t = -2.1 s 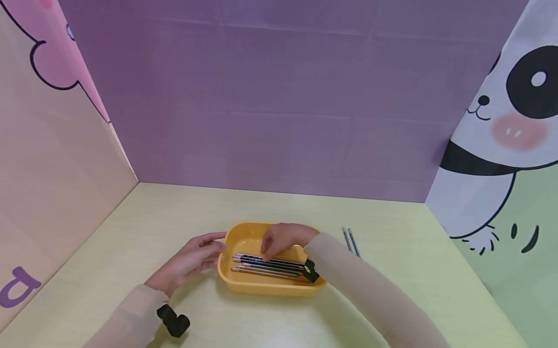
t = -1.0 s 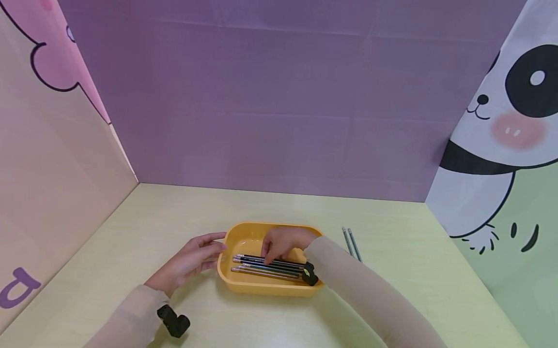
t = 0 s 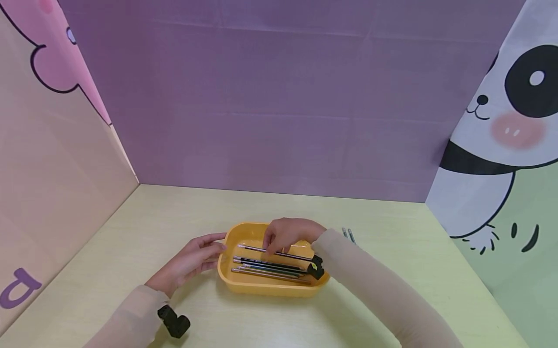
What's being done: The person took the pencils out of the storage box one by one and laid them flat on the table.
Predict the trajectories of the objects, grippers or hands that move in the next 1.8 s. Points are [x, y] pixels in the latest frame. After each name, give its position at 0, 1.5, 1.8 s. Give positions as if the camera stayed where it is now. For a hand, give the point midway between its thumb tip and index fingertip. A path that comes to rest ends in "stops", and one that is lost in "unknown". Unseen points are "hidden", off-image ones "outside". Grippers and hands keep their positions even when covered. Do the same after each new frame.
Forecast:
black pencil with white eraser: [276, 253] [304, 241] [315, 241]
right hand: [259, 251] [284, 238] [295, 237]

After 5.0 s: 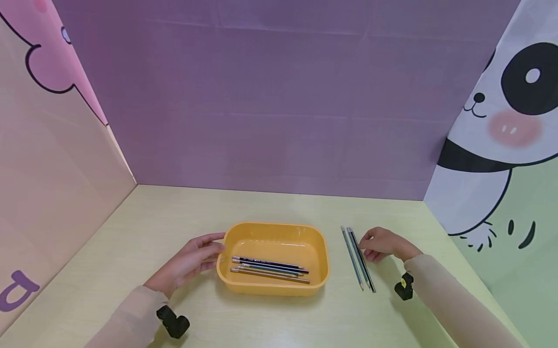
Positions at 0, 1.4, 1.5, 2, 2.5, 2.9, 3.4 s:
right hand: [350, 246] [337, 231] [335, 229] [327, 226] [314, 225] [301, 226] [286, 229]

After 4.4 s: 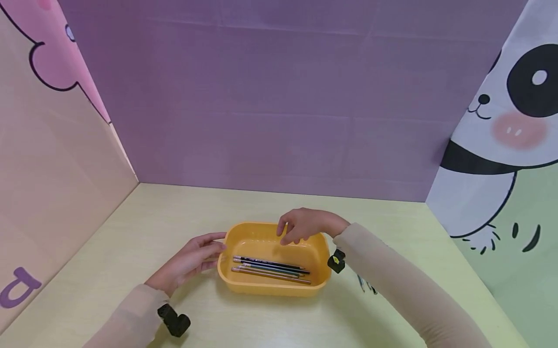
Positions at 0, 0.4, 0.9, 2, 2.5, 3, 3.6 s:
right hand: [273, 239] [268, 241] [260, 246] [254, 257] [251, 260] stops

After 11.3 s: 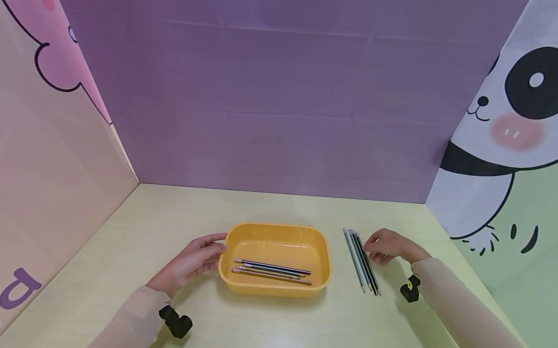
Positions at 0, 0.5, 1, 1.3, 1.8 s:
right hand: [355, 249] [351, 242] [343, 238] [339, 236] [331, 231]

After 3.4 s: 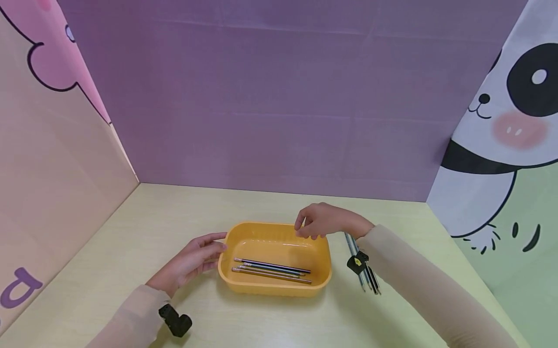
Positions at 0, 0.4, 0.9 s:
right hand: [289, 232] [280, 235] [271, 241]

